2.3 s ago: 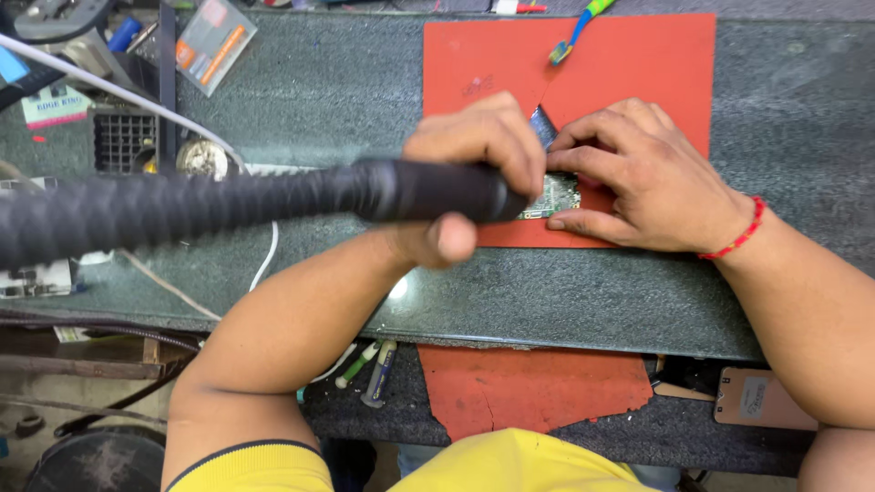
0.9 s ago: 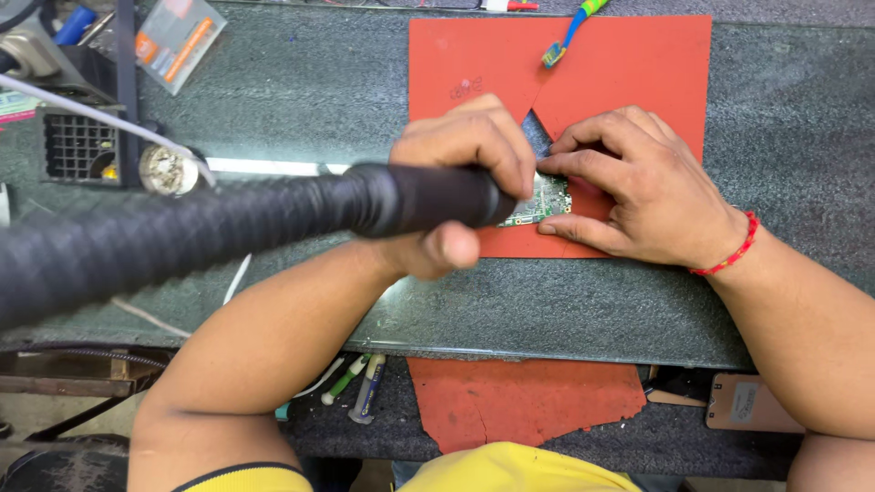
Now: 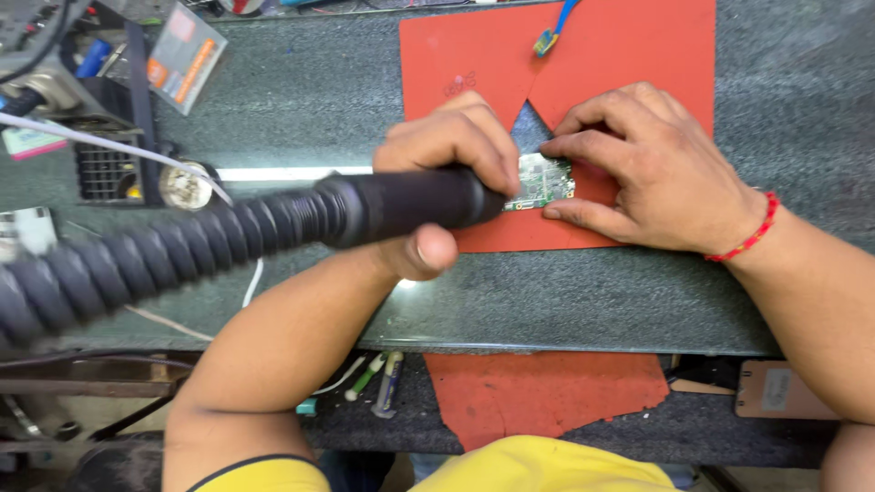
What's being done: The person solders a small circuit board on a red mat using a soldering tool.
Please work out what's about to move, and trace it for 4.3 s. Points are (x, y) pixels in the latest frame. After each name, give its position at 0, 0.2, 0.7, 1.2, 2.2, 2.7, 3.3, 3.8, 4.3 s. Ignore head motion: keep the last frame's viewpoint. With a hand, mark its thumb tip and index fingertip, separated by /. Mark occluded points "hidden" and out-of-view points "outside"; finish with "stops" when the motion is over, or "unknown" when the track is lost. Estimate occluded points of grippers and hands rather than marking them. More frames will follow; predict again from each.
black hot air gun with ribbed hose: (407, 204) (403, 195) (419, 224) (413, 222) (417, 208) (418, 226) (427, 236) (424, 216) (418, 195)
left hand: (439, 248)/(491, 181) (452, 256)/(492, 180) (442, 315)/(512, 209) (445, 294)/(502, 206) (447, 265)/(496, 189) (443, 337)/(502, 228) (455, 337)/(513, 240) (448, 268)/(499, 201) (461, 264)/(498, 190)

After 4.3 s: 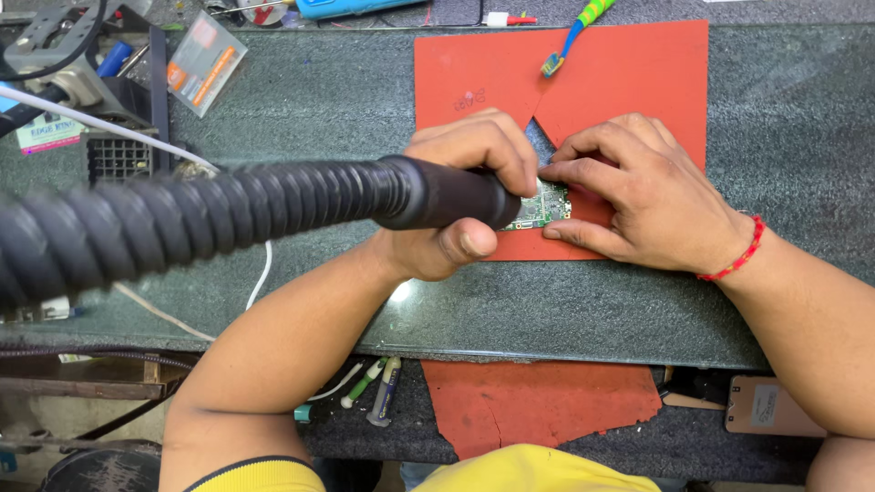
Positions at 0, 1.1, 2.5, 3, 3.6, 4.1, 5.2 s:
black hot air gun with ribbed hose: (440, 194) (435, 229) (442, 218) (437, 217) (444, 224) (443, 224) (436, 225)
left hand: (486, 256)/(512, 195) (465, 326)/(511, 228) (476, 269)/(516, 205) (472, 310)/(518, 218) (485, 301)/(510, 218) (502, 283)/(509, 205) (484, 300)/(516, 211)

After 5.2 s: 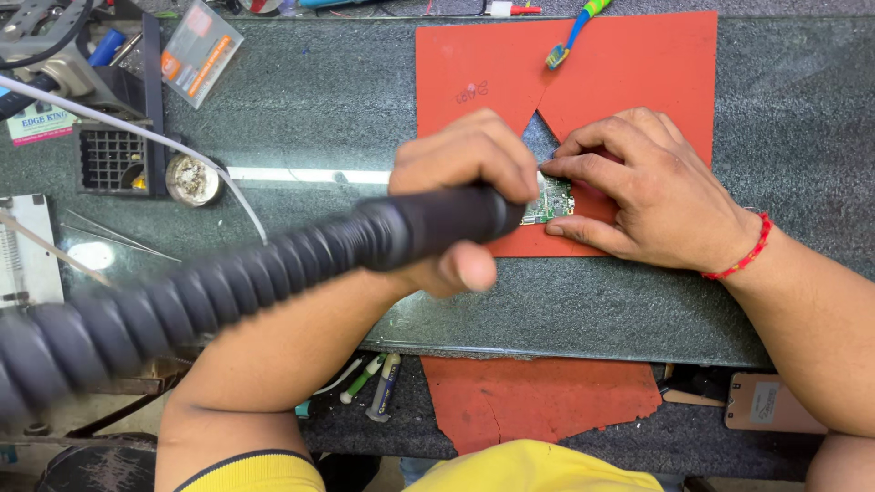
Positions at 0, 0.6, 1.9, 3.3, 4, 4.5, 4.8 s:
black hot air gun with ribbed hose: (437, 223) (458, 247) (459, 241) (450, 238) (453, 243) (454, 223) (454, 226)
left hand: (488, 301)/(519, 208) (509, 331)/(521, 222) (501, 325)/(523, 224) (489, 320)/(520, 221) (486, 326)/(518, 231) (509, 303)/(520, 205) (511, 304)/(518, 208)

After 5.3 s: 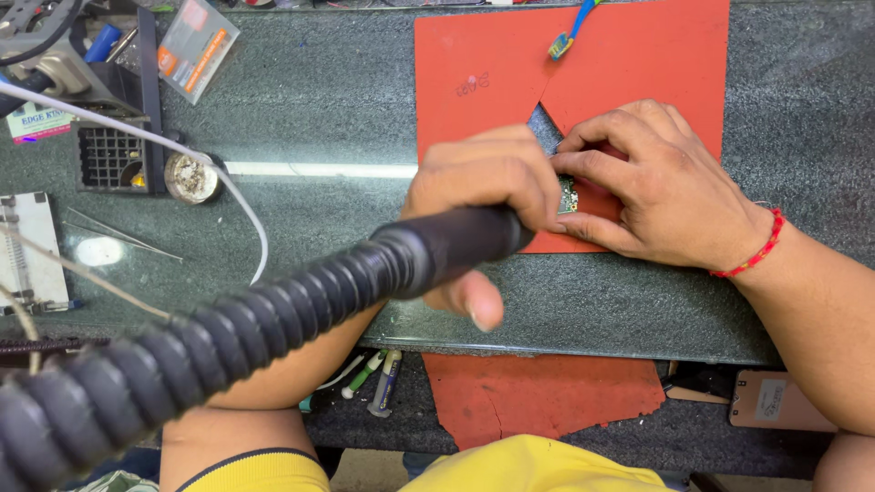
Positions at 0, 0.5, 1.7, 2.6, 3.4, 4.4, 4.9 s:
black hot air gun with ribbed hose: (451, 245) (449, 211) (448, 228) (449, 255) (451, 236) (450, 257) (451, 231)
left hand: (487, 329)/(525, 219) (509, 280)/(515, 187) (507, 328)/(525, 210) (488, 349)/(519, 237) (496, 314)/(522, 209) (487, 338)/(521, 233) (506, 326)/(524, 210)

